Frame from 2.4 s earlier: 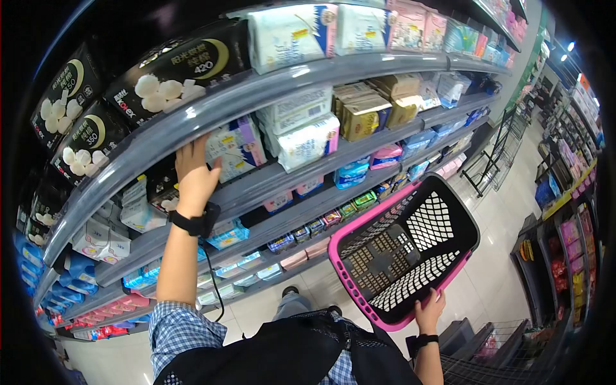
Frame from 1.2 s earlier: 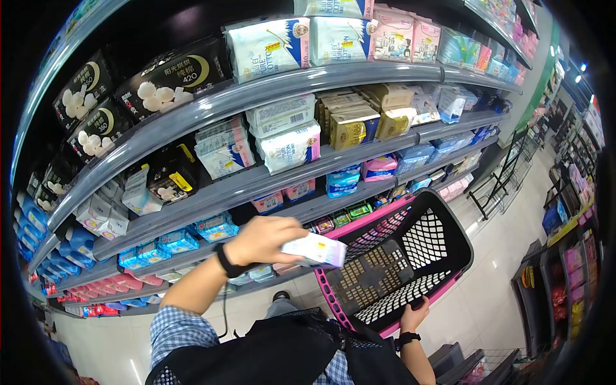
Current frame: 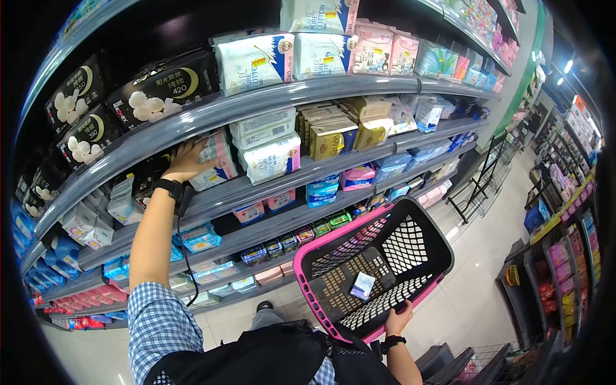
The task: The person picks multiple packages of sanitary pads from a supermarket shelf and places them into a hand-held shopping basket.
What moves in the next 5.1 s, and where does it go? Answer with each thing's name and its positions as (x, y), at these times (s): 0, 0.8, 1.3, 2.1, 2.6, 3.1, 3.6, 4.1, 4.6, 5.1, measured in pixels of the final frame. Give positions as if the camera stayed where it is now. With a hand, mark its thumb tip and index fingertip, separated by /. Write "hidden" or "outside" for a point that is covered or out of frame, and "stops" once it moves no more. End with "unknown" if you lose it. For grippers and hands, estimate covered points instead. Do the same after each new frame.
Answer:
pair of white sanitary pad packs: (212, 164) (213, 163) (198, 188) (344, 289) stops
pair of white sanitary pad packs: hidden hidden (213, 144) (213, 144) (213, 144) (213, 144) (213, 144) (209, 149) (208, 153) (213, 164)
left hand: (217, 163)/(204, 138) (208, 181)/(208, 138) (186, 212)/(196, 164) (317, 210)/(332, 182) (248, 129)/(223, 107) (206, 126)/(199, 111) (240, 134)/(236, 108) (220, 139)/(222, 112) (209, 150)/(213, 123) (192, 173)/(204, 132)

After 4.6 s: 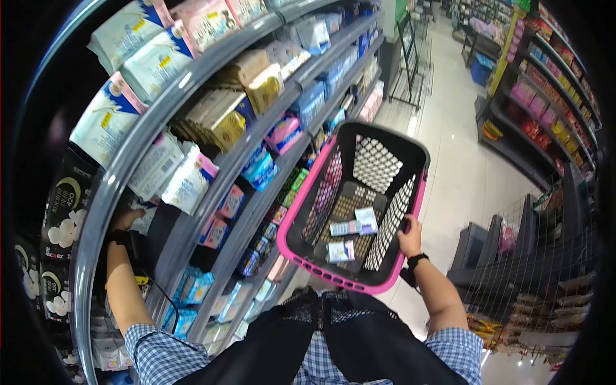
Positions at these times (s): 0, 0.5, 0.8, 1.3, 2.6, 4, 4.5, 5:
pair of white sanitary pad packs: (141, 218) (143, 229) (202, 261) (337, 235) (326, 241) stops
left hand: (142, 214)/(129, 189) (137, 249)/(118, 209) (203, 287)/(176, 238) (326, 245)/(331, 226) (311, 248)/(304, 248) (298, 249)/(295, 252) stops

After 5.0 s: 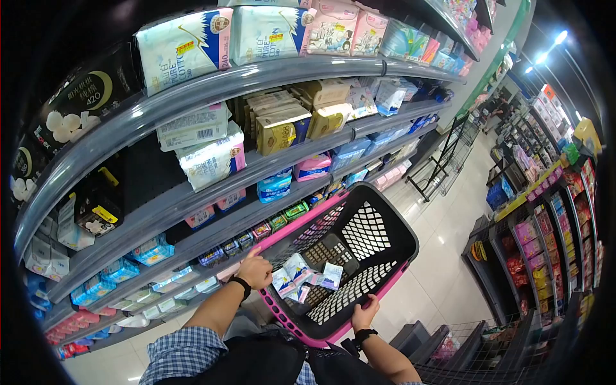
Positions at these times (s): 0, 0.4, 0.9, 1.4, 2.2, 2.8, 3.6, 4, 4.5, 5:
white sanitary pad pack with barcode: (193, 128) (193, 128) (193, 128) (193, 128) (193, 128) (193, 128) (193, 128) (193, 128) (190, 128) (242, 255)
left hand: (270, 274)/(266, 276) (270, 274)/(266, 276) (269, 273)/(265, 275) (269, 273)/(265, 275) (270, 274)/(265, 276) (274, 275)/(272, 272) (193, 320)/(195, 321) (160, 183)/(150, 149) (170, 149)/(170, 115) (227, 273)/(240, 233)

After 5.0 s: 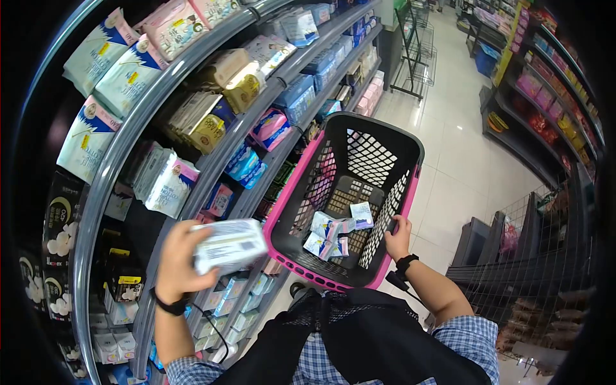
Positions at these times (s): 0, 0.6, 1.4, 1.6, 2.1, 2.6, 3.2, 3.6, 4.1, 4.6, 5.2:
white sanitary pad pack with barcode: (229, 245) (374, 192) stops
white and pink sanitary pad pack: (171, 187) (171, 187) (178, 179) (178, 179) (222, 193) (347, 188) stops
white and pink sanitary pad pack: (150, 170) (150, 170) (150, 170) (150, 170) (150, 170) (150, 170) (150, 170) (162, 177) (176, 179) (319, 189) (346, 198)
left hand: (202, 267)/(188, 230) (240, 190)/(236, 160) (169, 202)/(146, 189) (171, 205)/(148, 192) (204, 227)/(190, 196) (302, 229)/(315, 198) (157, 206)/(134, 189) (161, 196)/(146, 187) (174, 202)/(154, 178) (310, 214)/(313, 180) (180, 209)/(172, 194)

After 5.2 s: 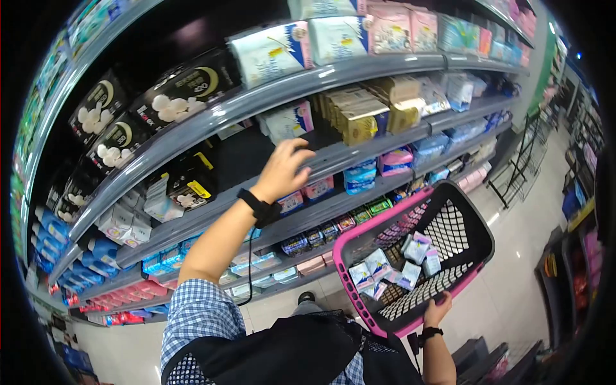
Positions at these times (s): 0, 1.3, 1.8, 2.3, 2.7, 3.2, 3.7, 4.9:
left hand: (307, 171)/(311, 154) (273, 198)/(274, 168) (270, 205)/(268, 176) stops
right hand: (433, 302)/(444, 292) (432, 303)/(447, 292) (400, 324)/(418, 328) (401, 326)/(404, 328) stops

